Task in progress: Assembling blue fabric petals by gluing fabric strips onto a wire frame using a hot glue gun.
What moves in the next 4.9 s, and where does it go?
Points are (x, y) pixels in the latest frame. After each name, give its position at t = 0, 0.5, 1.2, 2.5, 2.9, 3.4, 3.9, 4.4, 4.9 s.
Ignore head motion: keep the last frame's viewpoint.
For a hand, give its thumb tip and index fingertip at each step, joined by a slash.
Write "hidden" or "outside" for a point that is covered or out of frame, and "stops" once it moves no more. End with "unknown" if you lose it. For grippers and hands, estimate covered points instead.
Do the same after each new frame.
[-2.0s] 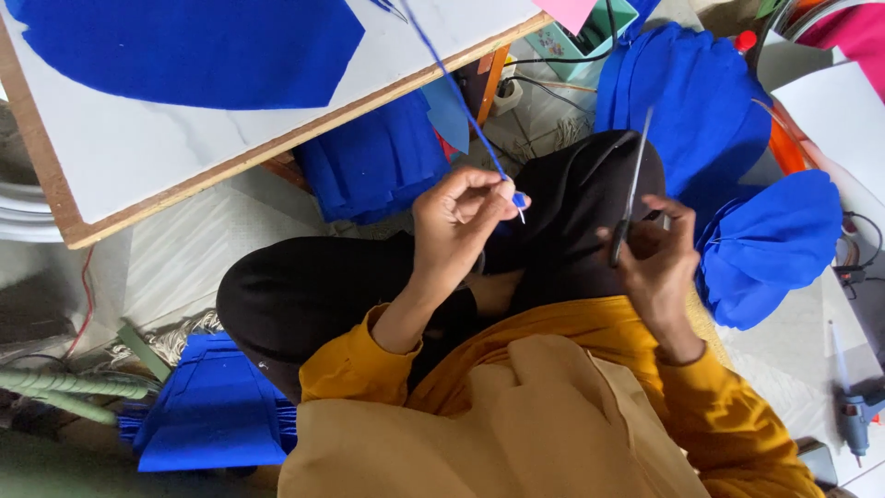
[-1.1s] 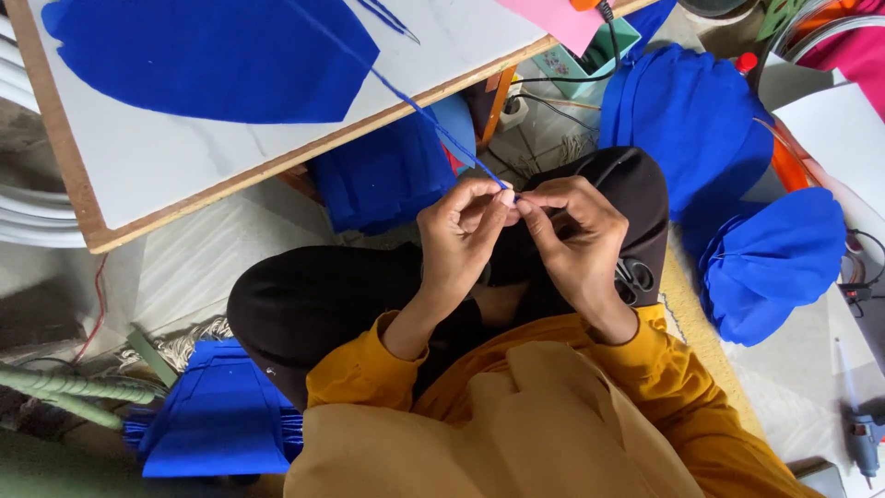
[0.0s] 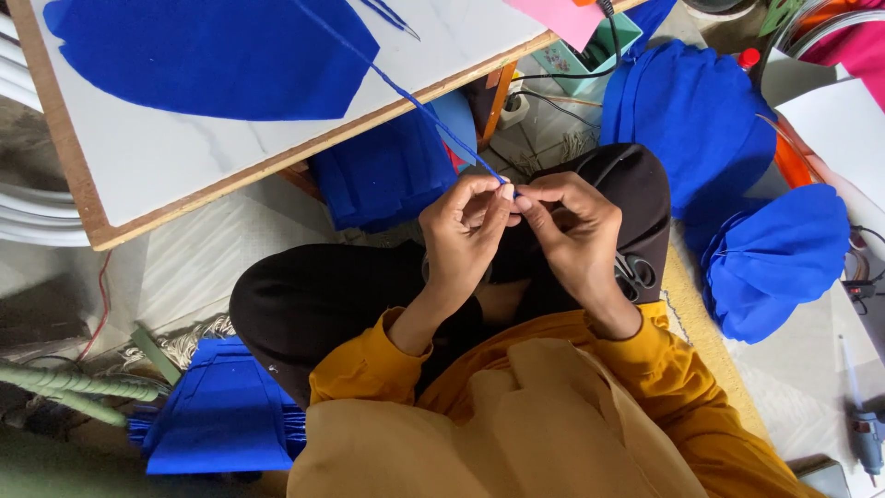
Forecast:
blue fabric-wrapped wire: (383, 76) (442, 63) (421, 72) (116, 90) (174, 111) (194, 107) (189, 106) (190, 101) (180, 106)
orange hot glue gun: (584, 1) (584, 1) hidden outside (537, 183) (511, 200) (523, 199) (532, 196) (533, 199)
left hand: (509, 189)/(504, 187) (490, 192)/(500, 180) (490, 186)/(485, 196) (344, 164)/(343, 164) (347, 174)/(352, 170) (361, 174)/(365, 169) stops
right hand: (519, 196)/(520, 188) (517, 205)/(511, 212) (504, 198)/(508, 197) (636, 18)/(603, 21) (535, 216)/(535, 192) (496, 224)/(511, 221) (517, 225)/(527, 214) (534, 226)/(547, 211) (538, 227)/(552, 214)

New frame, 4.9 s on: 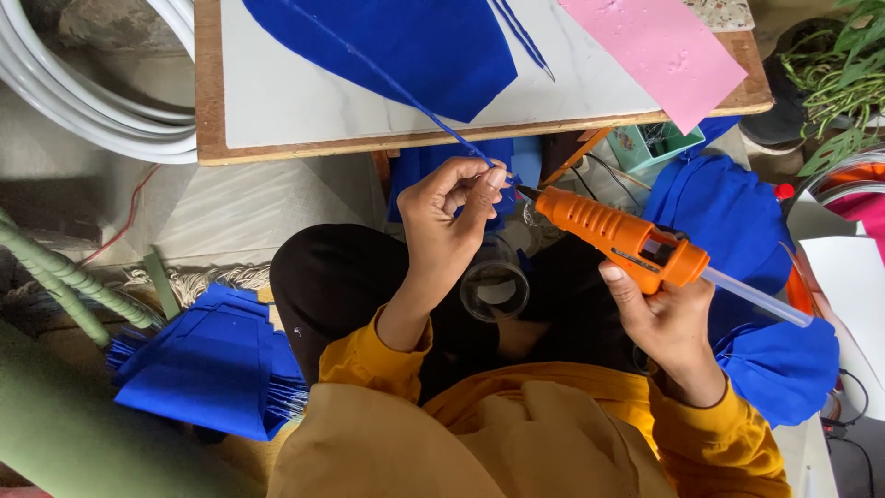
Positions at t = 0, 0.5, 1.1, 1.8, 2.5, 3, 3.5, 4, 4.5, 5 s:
blue fabric-wrapped wire: (365, 59) (362, 60) (359, 60) (368, 54) (320, 44) (372, 54) (398, 53) (397, 55) (364, 58) (281, 72)
orange hot glue gun: (626, 241) (628, 243) (628, 242) (680, 211) (709, 1) (723, 13) stops
left hand: (496, 174)/(498, 170) (495, 172)/(497, 171) (494, 171)/(496, 170) (497, 169)/(499, 165) (493, 168)/(482, 167) (509, 171)/(506, 172) (525, 182)/(521, 186) (528, 182)/(525, 192) (524, 179)/(521, 182) (515, 181)/(511, 183)
right hand: (609, 267)/(624, 259) (600, 265)/(618, 256) (605, 263)/(624, 257) (666, 246)/(639, 224) (685, 43)/(702, 32) (598, 169)/(579, 171) (548, 195)/(548, 187) (549, 192)/(544, 202) (553, 188)/(538, 191) (580, 198)/(545, 180)

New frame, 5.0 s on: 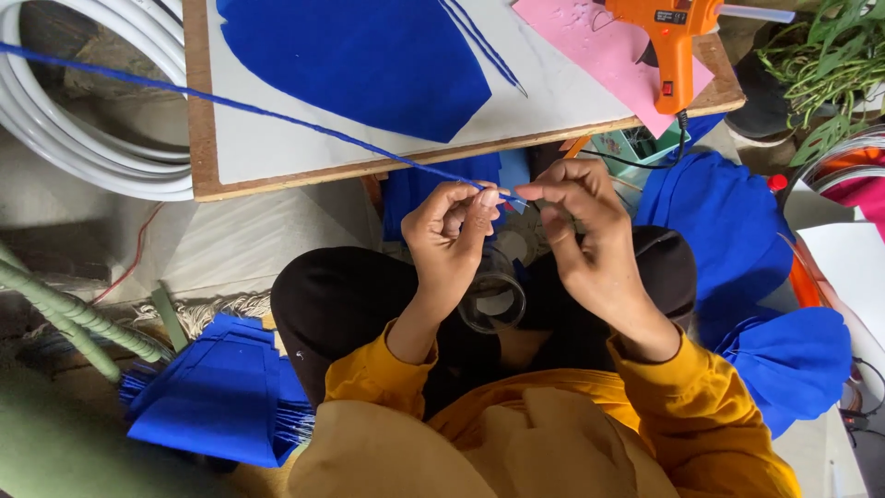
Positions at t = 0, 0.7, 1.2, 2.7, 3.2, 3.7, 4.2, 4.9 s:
blue fabric-wrapped wire: (256, 109) (253, 146) (295, 170) (309, 163) (314, 150) (278, 167) (241, 126) (288, 154)
left hand: (491, 194)/(488, 196) (474, 190)/(472, 189) (463, 186)/(465, 188) (487, 200)/(485, 214) (482, 194)/(485, 194) (458, 187)/(465, 196) (456, 191)/(452, 186) (504, 204)/(495, 192)
right hand: (555, 207)/(518, 193) (534, 222)/(485, 184) (521, 226)/(470, 208) (492, 200)/(525, 200) (486, 211)/(492, 202) (599, 202)/(585, 232) (735, 217)/(724, 231) (547, 197)/(545, 198)

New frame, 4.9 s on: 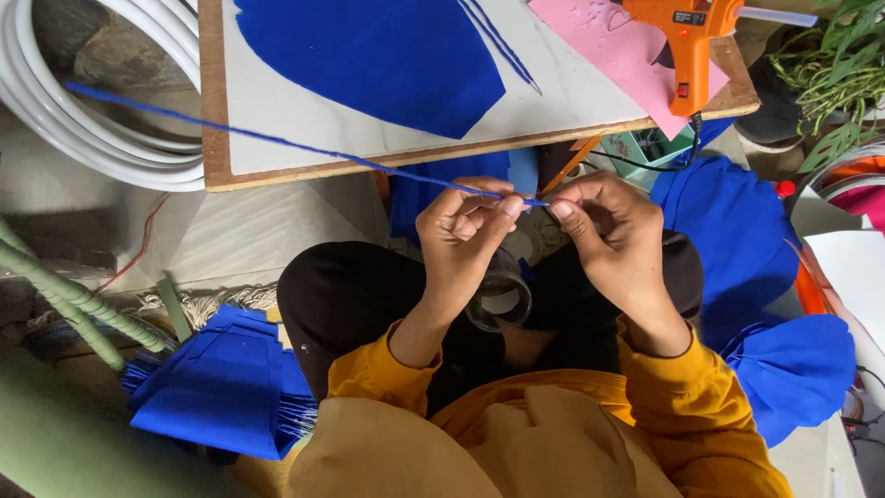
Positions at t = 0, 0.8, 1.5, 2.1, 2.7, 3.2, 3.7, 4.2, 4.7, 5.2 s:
blue fabric-wrapped wire: (307, 148) (313, 219) (288, 228) (293, 242) (310, 262) (321, 279) (334, 283) (321, 264) (340, 279) (346, 282)
orange hot glue gun: (687, 25) (735, 22) (614, 222) (607, 223) stops
left hand: (518, 204)/(509, 192) (481, 191)/(476, 179) (459, 180)/(457, 171) (473, 187)/(468, 179) (480, 184)/(477, 176) (485, 186)/(482, 176) (492, 188)/(490, 177) (486, 186)/(484, 177) (494, 188)/(490, 180) (494, 187)/(493, 178)
right hand: (560, 198)/(558, 199) (710, 56)/(708, 49) (593, 252)/(604, 257) (598, 251)/(615, 239) (599, 250)/(620, 234) (601, 251)/(623, 231) stops

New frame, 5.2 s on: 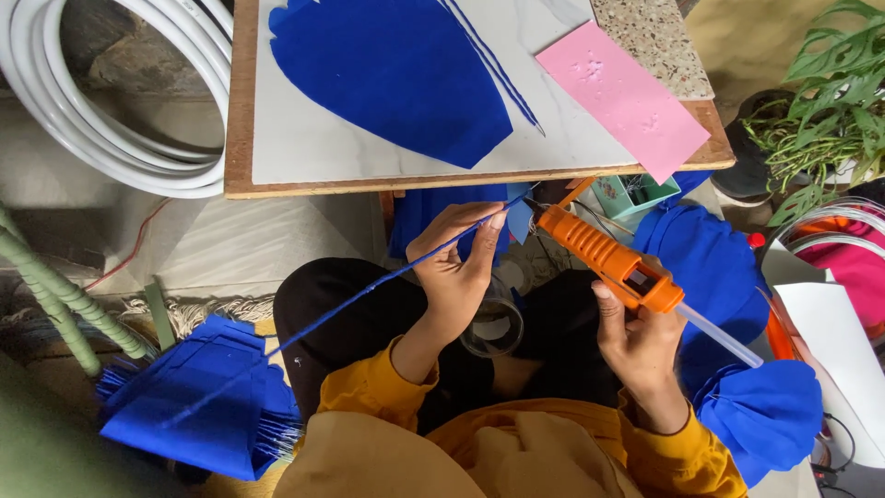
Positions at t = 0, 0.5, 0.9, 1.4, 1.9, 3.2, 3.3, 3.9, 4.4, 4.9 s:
blue fabric-wrapped wire: (359, 295) (349, 290) (352, 288) (343, 290) (325, 207) (356, 154) (358, 153) (344, 157) (337, 192) (322, 194)
orange hot glue gun: (608, 259) (616, 260) (615, 263) (609, 260) (736, 146) (658, 86) stops
left hand: (506, 213)/(507, 206) (509, 213)/(507, 205) (508, 215)/(510, 206) (510, 213)/(511, 206) (480, 213)/(480, 203) (492, 225)/(498, 227) (494, 224)/(499, 226) (500, 226)/(503, 227) (490, 220)/(487, 227) (456, 209)/(460, 200)
right hand: (595, 283)/(623, 263) (602, 289)/(630, 267) (600, 290)/(629, 270) (596, 286)/(619, 272) (708, 188)/(720, 165) (576, 238)/(520, 220) (577, 237)/(518, 224) (566, 262)/(524, 224) (479, 337)/(488, 333) (508, 394)/(496, 387)

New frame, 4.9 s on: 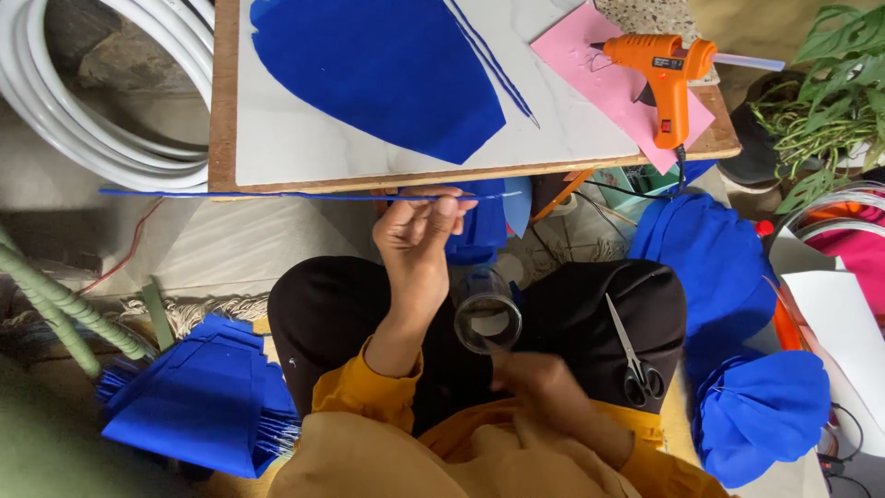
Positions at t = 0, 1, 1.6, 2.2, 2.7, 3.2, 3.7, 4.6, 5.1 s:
blue fabric-wrapped wire: (312, 196) (243, 187) (290, 178) (367, 161) (347, 129) (369, 134) (381, 145) (416, 136) (417, 134)
left hand: (450, 207)/(454, 198) (401, 177)/(412, 179) (473, 203)/(482, 203) (492, 215)/(496, 221) (491, 210)/(486, 212) (508, 219)/(514, 220) (508, 221)/(518, 221) (510, 219)/(528, 224) (513, 221)/(531, 226)
right hand: (511, 390)/(498, 384) (875, 298)/(856, 325) (535, 228)/(531, 218) (509, 222)/(515, 203) (502, 397)/(506, 397) (543, 236)/(547, 223) (558, 244)/(550, 242) (557, 259)/(552, 260) (559, 261)/(552, 261)

